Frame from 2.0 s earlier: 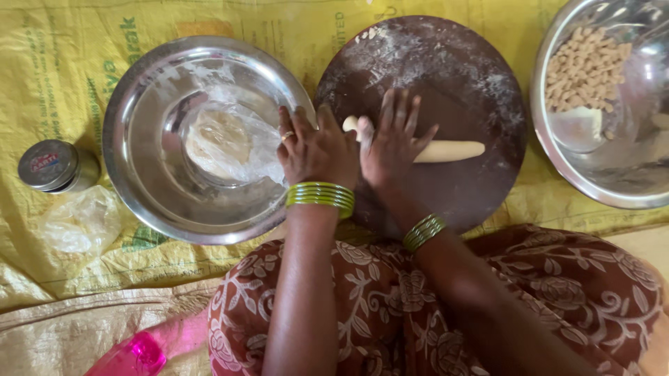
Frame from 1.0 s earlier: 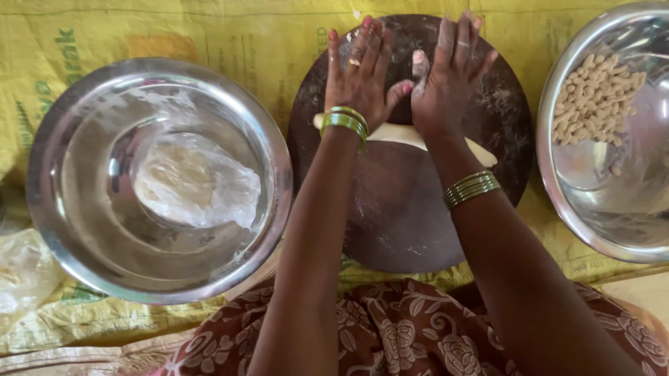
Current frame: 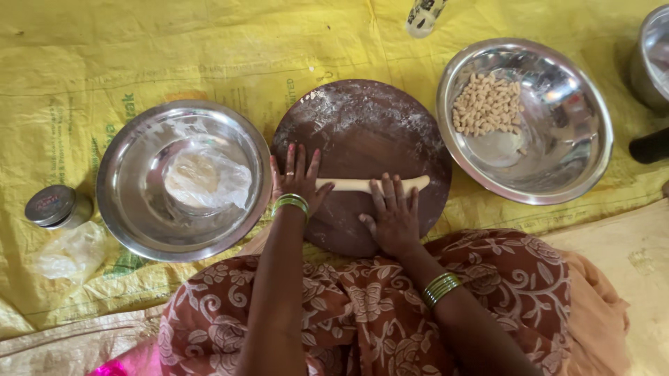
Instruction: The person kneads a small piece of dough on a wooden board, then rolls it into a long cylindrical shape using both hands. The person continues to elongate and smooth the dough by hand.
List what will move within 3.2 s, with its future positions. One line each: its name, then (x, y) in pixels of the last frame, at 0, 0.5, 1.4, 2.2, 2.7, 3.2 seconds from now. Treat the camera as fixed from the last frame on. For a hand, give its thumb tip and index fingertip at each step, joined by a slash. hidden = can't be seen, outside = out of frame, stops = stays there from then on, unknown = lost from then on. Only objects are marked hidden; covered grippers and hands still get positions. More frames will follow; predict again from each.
pale dough rope: (358, 185) (361, 188) (363, 194) (349, 203) (339, 176) (328, 161)
steel bowl with plastic-wrapped dough: (185, 180) (185, 180) (186, 181) (156, 150) stops
left hand: (333, 183)/(316, 148) (334, 209)/(306, 167) (188, 230)/(204, 238) (295, 190)/(255, 195) (277, 182)/(275, 172) (355, 167)/(354, 138)
right hand: (359, 217)/(373, 179) (369, 217)/(380, 191) (469, 169)/(471, 164) (397, 211)/(404, 194) (398, 189)/(398, 179) (360, 152)/(371, 138)

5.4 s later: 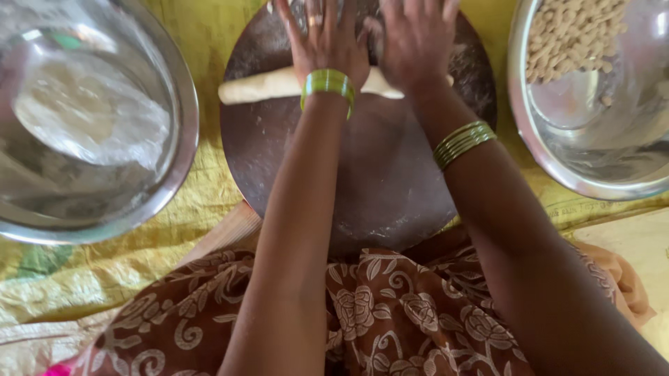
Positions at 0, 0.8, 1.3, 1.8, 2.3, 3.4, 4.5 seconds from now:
pale dough rope: (337, 81) (347, 175) (348, 175) (344, 125) (347, 105) (351, 126) (357, 177)
left hand: (365, 37)/outside (391, 217)/(371, 169) (384, 225)/(372, 180) (383, 123)/(367, 79) (377, 71)/(363, 22) (385, 115)/(361, 75) (379, 221)/(354, 167)
right hand: (371, 27)/outside (386, 208)/(390, 168) (381, 212)/(393, 176) (377, 107)/(387, 72) (385, 63)/(391, 13) (385, 99)/(393, 60) (418, 198)/(425, 160)

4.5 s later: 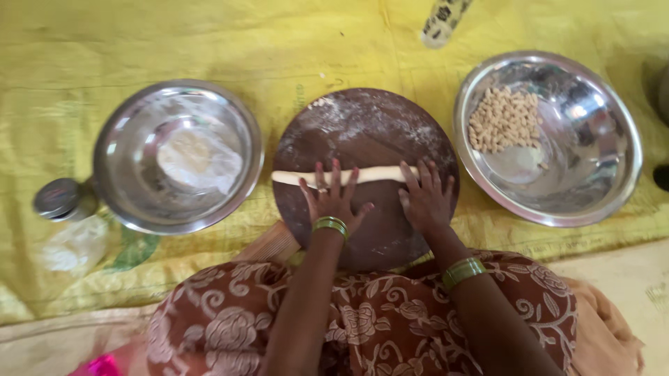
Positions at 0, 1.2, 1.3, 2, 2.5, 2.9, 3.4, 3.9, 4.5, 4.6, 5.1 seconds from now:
pale dough rope: (358, 175) (359, 132) (361, 125) (359, 157) (363, 177) (359, 149) (358, 136) (362, 169) (369, 203) (367, 201) (363, 167)
left hand: (372, 205)/(356, 167) (332, 101)/(309, 79) (327, 83)/(310, 69) (333, 167)/(320, 132) (351, 195)/(349, 165) (354, 126)/(333, 101) (353, 100)/(342, 71) (353, 170)/(341, 135) (357, 235)/(337, 191) (364, 228)/(347, 188) (378, 149)/(361, 124)
right hand: (401, 191)/(403, 161) (334, 109)/(343, 81) (339, 91)/(345, 64) (334, 168)/(332, 140) (356, 185)/(361, 159) (352, 123)/(359, 98) (362, 97)/(375, 70) (365, 162)/(376, 137) (375, 226)/(390, 195) (384, 217)/(399, 191) (383, 139)/(396, 115)

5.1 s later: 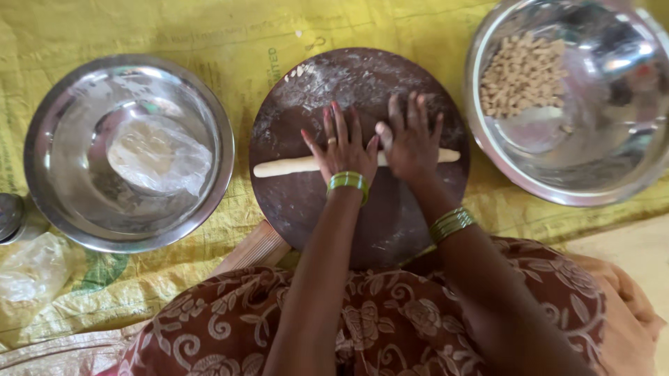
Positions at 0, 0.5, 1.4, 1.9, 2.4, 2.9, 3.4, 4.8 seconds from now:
pale dough rope: (358, 160) (348, 128) (357, 175) (357, 149) (355, 130) (356, 164) (359, 207) (344, 127)
left hand: (375, 137)/(352, 106) (354, 76)/(323, 39) (358, 190)/(338, 145) (356, 124)/(322, 87) unknown
right hand: (380, 124)/(395, 93) (391, 65)/(416, 36) (418, 169)/(441, 147) (418, 103)/(447, 79) (419, 87)/(446, 61) (414, 145)/(435, 118) (404, 219)/(437, 181) (346, 72)/(359, 58)

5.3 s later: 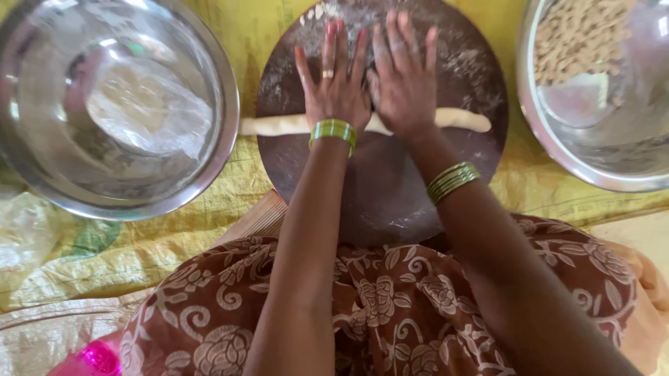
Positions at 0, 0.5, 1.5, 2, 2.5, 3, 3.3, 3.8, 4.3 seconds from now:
pale dough rope: (365, 122) (376, 170) (383, 189) (379, 187) (372, 191) (374, 195) (386, 198) (377, 194) (378, 198)
left hand: (366, 81)/(362, 29) (373, 170)/(376, 132) (352, 206)/(345, 160) (356, 192)/(340, 142) (362, 178)/(331, 142) (364, 174)/(336, 138) (364, 188)/(347, 152) (378, 196)/(377, 175) (375, 193)/(375, 189)
right hand: (367, 70)/(380, 26) (378, 170)/(385, 133) (371, 203)/(391, 162) (369, 205)/(390, 161) (364, 213)/(387, 168) (374, 217)/(392, 172) (393, 213)/(400, 169) (396, 205)/(389, 188) (388, 232)/(393, 226)

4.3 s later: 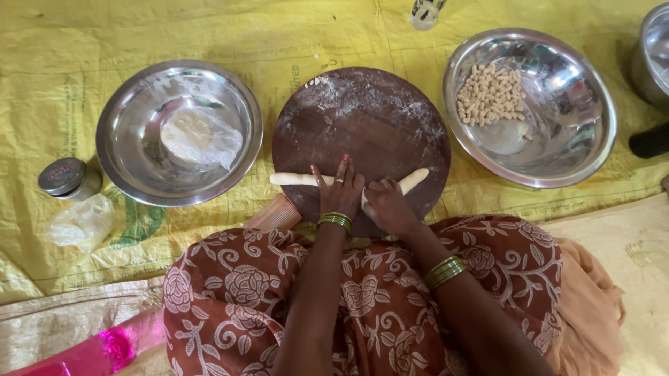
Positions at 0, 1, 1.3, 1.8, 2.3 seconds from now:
pale dough rope: (355, 185) (396, 189) (391, 184) (385, 184) (382, 179)
short pale dough piece: hidden (297, 125) (307, 123) (316, 126) (302, 115)
left hand: (354, 185)/(355, 182) (280, 109)/(272, 102) (311, 127)/(303, 111) (333, 121)/(326, 110) (314, 116)/(297, 104)
right hand: (363, 207)/(367, 202) (421, 169)/(410, 164) (415, 163)/(404, 160) (406, 164)/(396, 162) (403, 159)/(393, 157)

